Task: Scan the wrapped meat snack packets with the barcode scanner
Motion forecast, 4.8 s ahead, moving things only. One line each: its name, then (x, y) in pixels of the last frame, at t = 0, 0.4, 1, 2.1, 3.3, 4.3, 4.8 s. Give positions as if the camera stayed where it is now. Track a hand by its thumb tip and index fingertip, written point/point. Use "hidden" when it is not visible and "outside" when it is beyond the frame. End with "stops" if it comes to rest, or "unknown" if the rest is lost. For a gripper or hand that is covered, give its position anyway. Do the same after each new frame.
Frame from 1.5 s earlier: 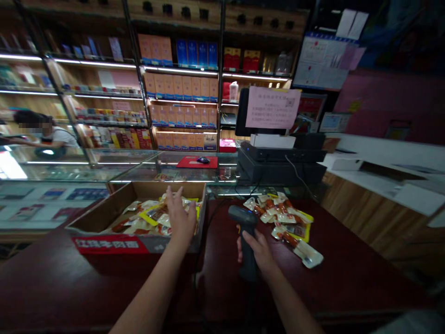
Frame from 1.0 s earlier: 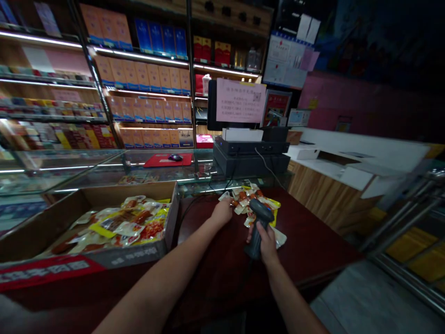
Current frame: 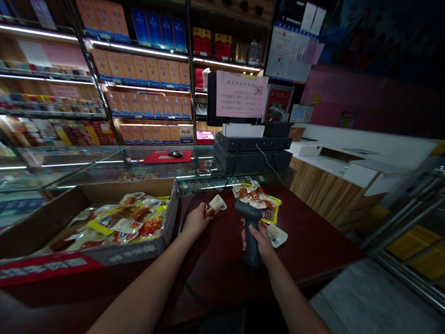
black handheld barcode scanner: (250, 230) (249, 231) (248, 231) (227, 227) (260, 223) (248, 230) (249, 230)
white-ended wrapped meat snack: hidden hidden hidden (238, 192) (235, 195) (209, 202) (210, 203)
left hand: (210, 218)/(207, 210) (210, 216)/(207, 210) (210, 216)/(207, 208) (188, 205)/(185, 193) (233, 192)/(232, 195) (199, 202)/(197, 203) (200, 202)/(198, 204)
right hand: (249, 224)/(244, 220) (246, 224)/(243, 224) (246, 224)/(242, 223) (224, 221)/(222, 219) (258, 219)/(257, 221) (246, 223)/(242, 221) (246, 223)/(243, 221)

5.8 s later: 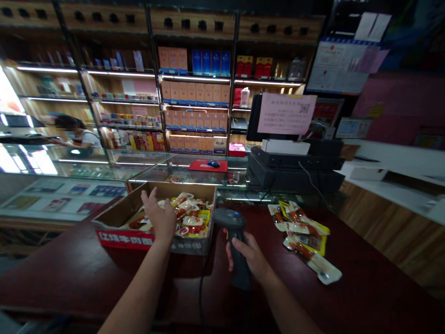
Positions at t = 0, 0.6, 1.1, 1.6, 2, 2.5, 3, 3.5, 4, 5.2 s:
black handheld barcode scanner: (236, 243) (312, 258) (330, 265) (305, 257) (295, 262) (296, 263) (297, 263) (289, 256) (238, 233) (294, 247)
white-ended wrapped meat snack: (311, 257) (311, 257) (299, 242) (262, 231) (257, 231) (251, 219) (252, 216) (250, 211) hidden hidden
left hand: (169, 199)/(159, 187) (296, 256)/(299, 241) (310, 258)/(313, 245) (261, 227)/(255, 215) (252, 235)/(249, 221) (246, 226)/(247, 219) (247, 224)/(246, 221) (243, 216)/(243, 205) (188, 195)/(179, 186) (251, 220)/(252, 221)
right hand: (232, 237)/(226, 233) (309, 250)/(301, 250) (329, 259)/(320, 257) (305, 251)/(298, 250) (292, 253)/(285, 249) (293, 254)/(286, 249) (293, 253)/(288, 252) (285, 247)/(278, 244) (235, 227)/(231, 225) (293, 240)/(289, 241)

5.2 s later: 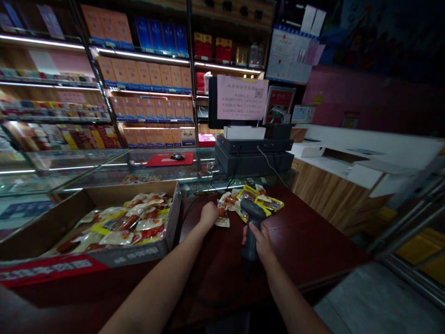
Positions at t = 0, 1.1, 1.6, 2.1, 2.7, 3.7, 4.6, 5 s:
black handheld barcode scanner: (252, 227) (247, 232) (247, 232) (210, 229) (220, 229) (256, 225) (253, 229) (252, 231)
white-ended wrapped meat snack: (222, 213) (208, 208) (208, 207) hidden hidden hidden hidden hidden
white-ended wrapped meat snack: hidden hidden hidden (223, 204) (223, 204) (233, 208) (217, 206) (215, 204)
left hand: (217, 210)/(218, 210) (207, 208)/(209, 210) (207, 207)/(209, 208) unknown
right hand: (250, 222)/(248, 223) (243, 226)/(241, 224) (243, 226)/(239, 223) (205, 225)/(202, 221) (216, 223)/(213, 220) (253, 220)/(252, 223) (251, 223)/(248, 224) (248, 225)/(245, 225)

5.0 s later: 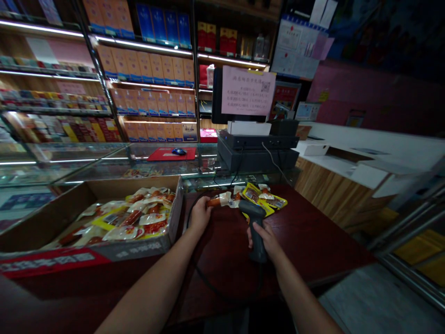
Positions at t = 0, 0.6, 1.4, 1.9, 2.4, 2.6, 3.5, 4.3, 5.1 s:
black handheld barcode scanner: (256, 228) (252, 227) (215, 222) (268, 222) (265, 221) (263, 222) (258, 229) (211, 229) (256, 226)
white-ended wrapped meat snack: (219, 200) (214, 192) hidden hidden hidden hidden hidden hidden hidden
yellow-edged meat snack packet: (250, 193) (250, 193) (250, 193) (250, 193) (247, 193) (234, 195) (228, 196) (152, 188) (152, 200)
left hand: (210, 207)/(211, 201) (211, 200)/(210, 198) (171, 186)/(166, 190) (240, 193)/(237, 198) (241, 192)/(240, 195) (231, 194)/(226, 198) (223, 201)/(219, 206) (146, 188)/(142, 193) (234, 209)/(232, 211)
right hand: (253, 222)/(249, 222) (248, 220)/(243, 218) (211, 215)/(209, 213) (265, 215)/(263, 217) (264, 216)/(262, 218) (262, 217)/(258, 217) (255, 222)/(248, 221) (208, 224)/(203, 221) (253, 220)/(248, 219)

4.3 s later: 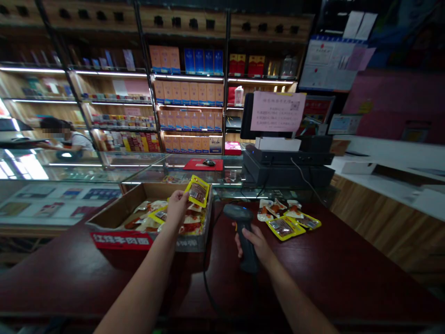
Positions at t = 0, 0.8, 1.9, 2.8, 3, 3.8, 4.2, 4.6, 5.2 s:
black handheld barcode scanner: (244, 235) (287, 241) (288, 248) (288, 246) (277, 242) (254, 243) (284, 240) (289, 240) (288, 240)
yellow-edged meat snack packet: (284, 227) (284, 227) (262, 208) (256, 203) (247, 193) (192, 205) (189, 210) stops
white-ended wrapped meat snack: (265, 210) (265, 210) (265, 210) (265, 210) (265, 210) (265, 210) (265, 210) (268, 205) (252, 216)
left hand: (190, 192)/(186, 195) (262, 221)/(260, 222) (247, 210)/(242, 214) (242, 204)/(239, 208) (231, 196)/(229, 201) (191, 203)/(189, 197) (258, 217)/(256, 212) (269, 214)/(265, 205) (250, 218)/(241, 221)
right hand: (242, 229)/(235, 226) (284, 234)/(278, 233) (287, 240)/(277, 236) (285, 238)/(275, 233) (276, 234)/(265, 229) (252, 235)/(244, 231) (280, 232)/(273, 230) (286, 232)/(280, 229) (285, 233)/(279, 230)

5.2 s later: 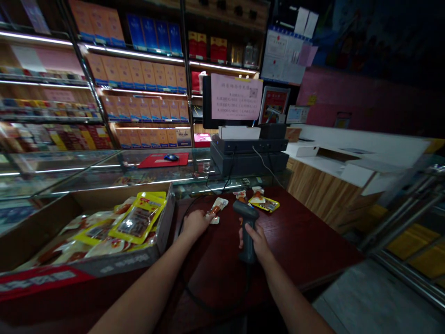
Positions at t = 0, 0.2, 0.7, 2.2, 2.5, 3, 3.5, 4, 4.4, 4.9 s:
black handheld barcode scanner: (248, 229) (248, 229) (247, 231) (203, 243) (216, 241) (261, 230) (260, 229) (255, 234) stops
white-ended wrapped meat snack: (216, 211) (216, 208) (213, 202) (126, 215) (132, 217) (145, 222) stops
white-ended wrapped meat snack: (241, 197) (241, 197) (241, 197) (241, 197) (241, 197) (241, 197) (241, 197) (225, 202) stops
left hand: (214, 213)/(207, 218) (218, 215)/(210, 212) (210, 212)/(207, 204) (142, 215)/(138, 214) (165, 211)/(163, 207) (236, 214)/(234, 204) (244, 206)/(246, 200) (220, 209)/(219, 203) stops
right hand: (245, 223)/(241, 220) (244, 223)/(241, 221) (244, 225)/(240, 223) (197, 238)/(194, 233) (211, 236)/(207, 231) (258, 222)/(255, 221) (257, 223)/(254, 221) (254, 228)/(247, 224) (254, 225)/(252, 225) (254, 226)/(252, 226)

